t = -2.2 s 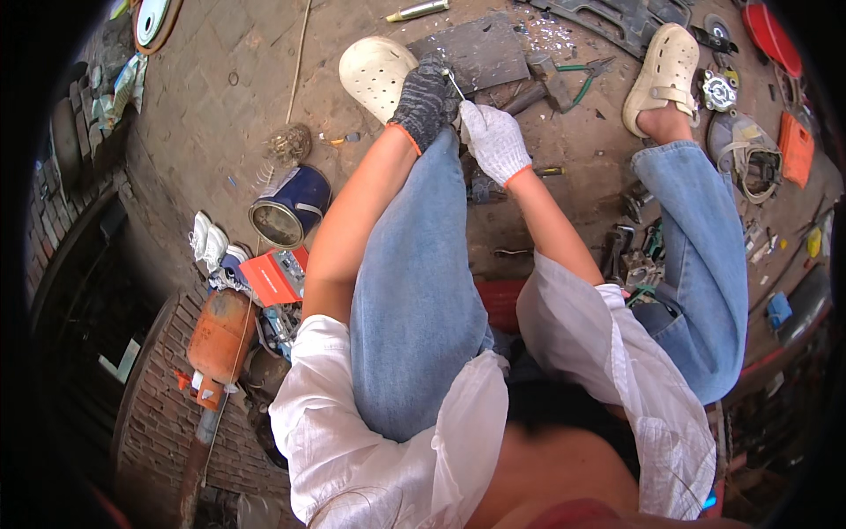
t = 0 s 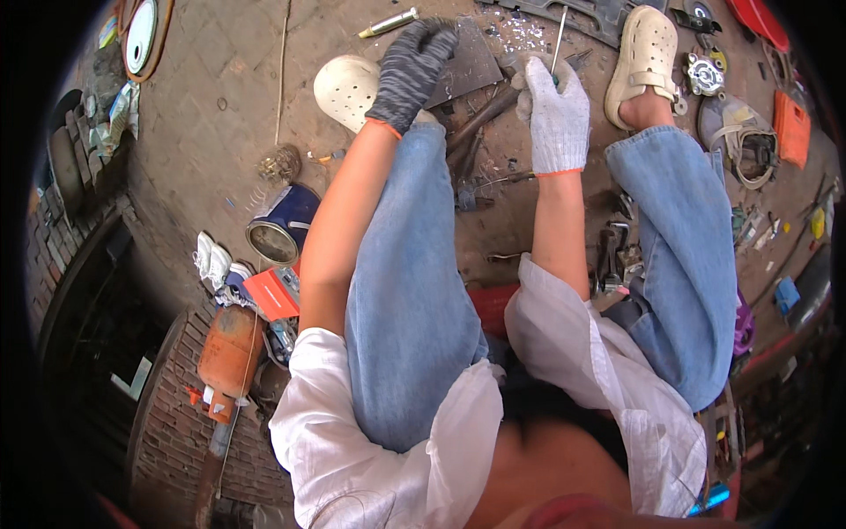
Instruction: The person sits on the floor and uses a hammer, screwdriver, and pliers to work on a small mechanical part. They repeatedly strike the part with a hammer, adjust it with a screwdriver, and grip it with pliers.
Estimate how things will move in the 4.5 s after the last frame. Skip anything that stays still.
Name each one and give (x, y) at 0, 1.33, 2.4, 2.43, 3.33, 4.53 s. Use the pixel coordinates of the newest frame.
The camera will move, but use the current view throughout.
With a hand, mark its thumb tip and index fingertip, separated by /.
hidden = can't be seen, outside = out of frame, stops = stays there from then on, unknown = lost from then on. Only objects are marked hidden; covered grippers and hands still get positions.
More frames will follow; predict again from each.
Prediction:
small metal mechanical part: hidden (464, 74) (392, 52) (393, 52) (389, 48) (387, 57)
green-handled screwdriver: (555, 56) (508, 67) (446, 96) (446, 96) (427, 96) (444, 98)
left hand: (450, 41)/(453, 28) (453, 74)/(470, 59) (382, 68)/(381, 47) (380, 69)/(381, 47) (367, 63)/(395, 43) (345, 60)/(386, 57)
right hand: (530, 63)/(525, 63) (463, 89)/(485, 72) (465, 119)/(460, 124) (464, 119)/(460, 124) (434, 117)/(426, 131) (455, 116)/(453, 106)

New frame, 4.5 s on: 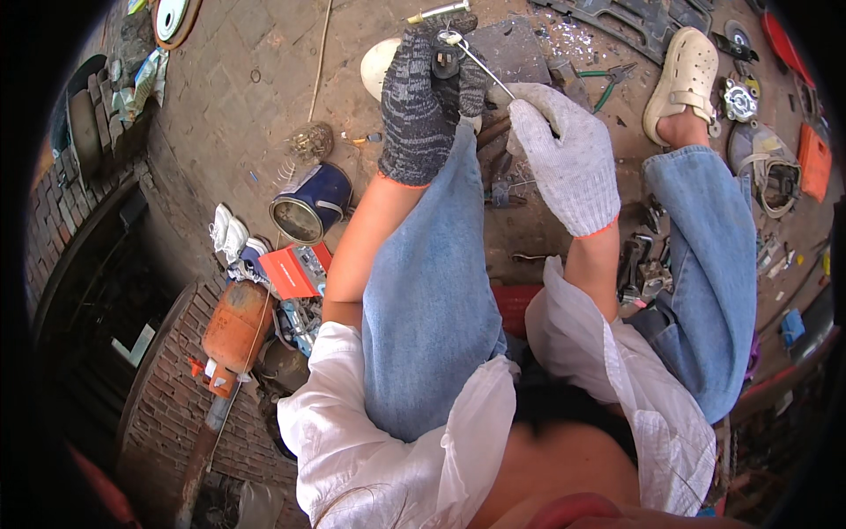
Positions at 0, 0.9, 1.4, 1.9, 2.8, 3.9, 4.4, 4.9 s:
small metal mechanical part: (449, 41) (437, 59) (445, 47) (434, 43) (457, 66) (439, 48) (474, 61) (487, 70)
green-handled screwdriver: (505, 90) (480, 99) (473, 109) (469, 101) (475, 105) (502, 96) (531, 71) (532, 70)
left hand: (407, 39)/(449, 41) (383, 40)/(442, 35) (373, 32)/(451, 24) (394, 27)/(435, 40) (446, 69)/(425, 35) (420, 30)/(440, 54) (460, 32)/(472, 73) (476, 34)/(484, 76)
right hand: (516, 109)/(512, 100) (498, 118)/(485, 123) (490, 106)/(469, 147) (472, 102)/(458, 128) (481, 114)/(459, 123) (512, 98)/(487, 94) (498, 72)/(509, 46) (498, 67)/(512, 54)

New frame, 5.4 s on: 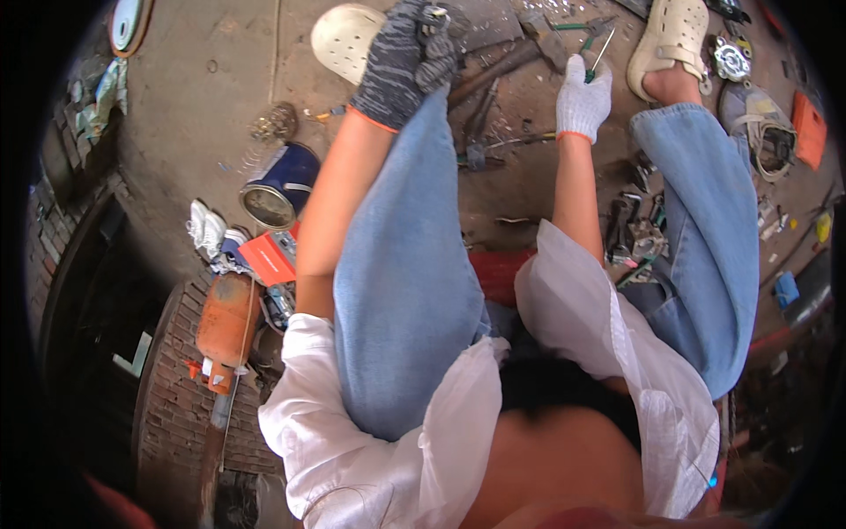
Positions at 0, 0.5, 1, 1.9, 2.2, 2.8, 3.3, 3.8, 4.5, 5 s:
small metal mechanical part: (435, 16) (416, 36) hidden hidden hidden hidden (469, 307) (483, 362) (421, 386) (417, 382)
green-handled screwdriver: (599, 57) (600, 80) stops
large pliers with one yellow-green handle: hidden hidden hidden (513, 220) (512, 282) (543, 339) (508, 360) (509, 374) (484, 413) (476, 414)
left hand: outside/(426, 23) outside/(416, 28) outside/(430, 23) (428, 35)/(453, 91) (544, 177)/(566, 140) (484, 155)/(480, 130) (418, 308)/(476, 288) (451, 379)/(494, 338) (385, 391)/(415, 373) (385, 391)/(413, 365)
right hand: (573, 56)/(587, 60) (508, 111)/(522, 108) (440, 175)/(451, 181) (509, 227)/(499, 235) (507, 290)/(501, 285) (540, 348)/(544, 358) (508, 377)/(506, 372) (498, 394)/(487, 380) (485, 432)/(490, 407) (473, 434)/(496, 416)

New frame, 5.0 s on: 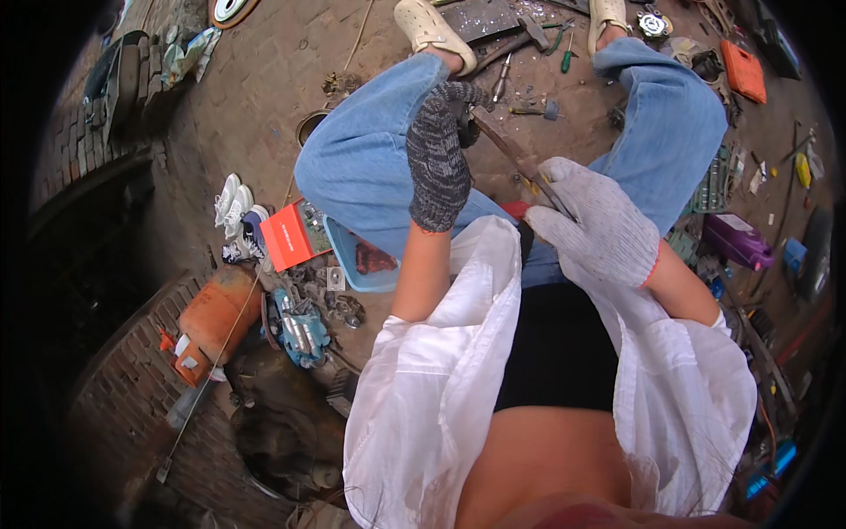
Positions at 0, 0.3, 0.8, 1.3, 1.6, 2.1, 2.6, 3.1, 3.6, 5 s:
small metal mechanical part: (468, 114) (462, 112) (482, 105) (479, 113) (484, 111) (488, 111) (489, 111) (496, 114) (502, 122) (477, 115)
large pliers with one yellow-green handle: (531, 173) (526, 171) (533, 169) (532, 189) (537, 193) (537, 191) (539, 187) (549, 185) (555, 187) (533, 175)
left hand: (438, 107)/(466, 92) (442, 110)/(460, 92) (458, 105)/(470, 88) (470, 120)/(478, 92) (480, 124)/(482, 92) (459, 97)/(474, 92) (484, 111)/(480, 89) (486, 119)/(489, 100) (496, 128)/(495, 103) (470, 121)/(465, 94)
right hand: (535, 216)/(555, 203) (526, 211)/(556, 203) (516, 187)/(538, 155) (514, 193)/(519, 188) (521, 198)/(523, 203) (524, 189)/(517, 203) (527, 189)/(511, 205) (542, 183)/(517, 202) (549, 196)/(550, 219) (543, 214)/(549, 210)

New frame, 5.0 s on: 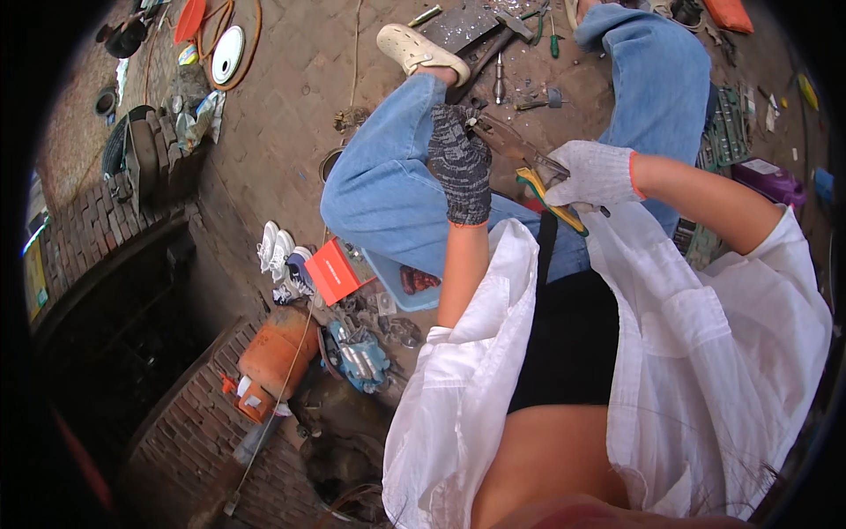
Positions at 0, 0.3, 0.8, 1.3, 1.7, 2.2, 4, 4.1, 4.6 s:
small metal mechanical part: (472, 123) (469, 113) (447, 85) (432, 72) (426, 78) (404, 85) (450, 83) stops
large pliers with one yellow-green handle: (537, 168) (533, 159) (523, 123) (514, 117) (512, 119) (500, 107) (510, 149) (514, 146) (531, 129)
left hand: (467, 130)/(454, 106) (462, 127)/(447, 97) (450, 96)/(440, 77) (431, 80)/(412, 59) (410, 76)/(416, 66) (366, 77)/(408, 77) (443, 81)/(440, 66) (424, 78)/(442, 63) (471, 79)/(464, 67)
right hand: (554, 203)/(560, 198) (554, 194)/(565, 186) (544, 156)/(557, 143) (535, 147)/(553, 144) (527, 144)/(548, 140) (516, 125)/(524, 117) (491, 135)/(496, 176) (502, 116)/(497, 164) (517, 116)/(501, 144)

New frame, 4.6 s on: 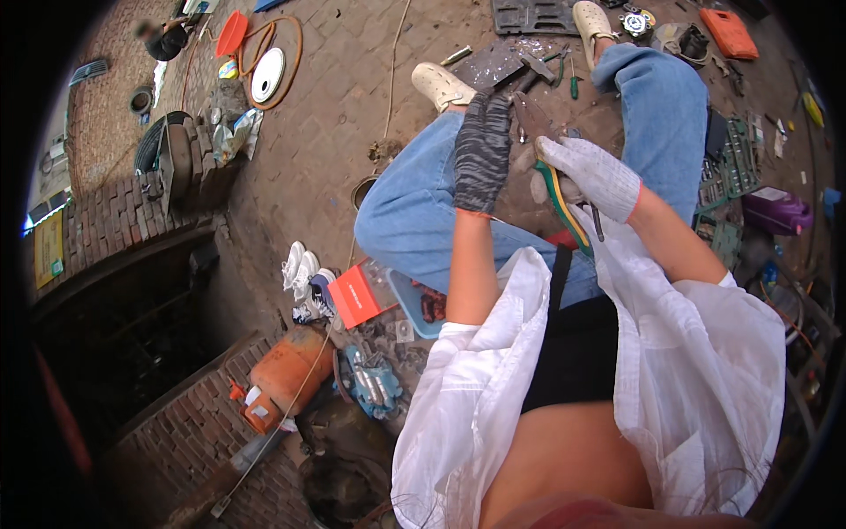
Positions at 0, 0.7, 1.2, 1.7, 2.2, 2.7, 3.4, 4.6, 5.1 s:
small metal mechanical part: (481, 122) (480, 126) (506, 133) (494, 128) (482, 123) (481, 134) stops
large pliers with one yellow-green handle: (553, 161) (534, 178) (561, 94) (542, 109) (536, 199) (534, 198) (530, 199) (535, 200) (537, 191)
left hand: (502, 118)/(496, 106) (446, 106)/(486, 108) (466, 119)/(498, 108) (527, 141)/(526, 127) (429, 122)/(471, 101) (464, 133)/(483, 114) (450, 117)/(475, 112) (469, 135)/(471, 117) (472, 144)/(477, 117)
right hand: (540, 149)/(526, 175) (531, 205)/(510, 192) (557, 95)/(549, 100) (542, 120)/(545, 128) (522, 210)/(516, 208) (519, 222)/(534, 222) (514, 220)/(518, 221) (521, 227)/(534, 239) (521, 219)/(538, 215)

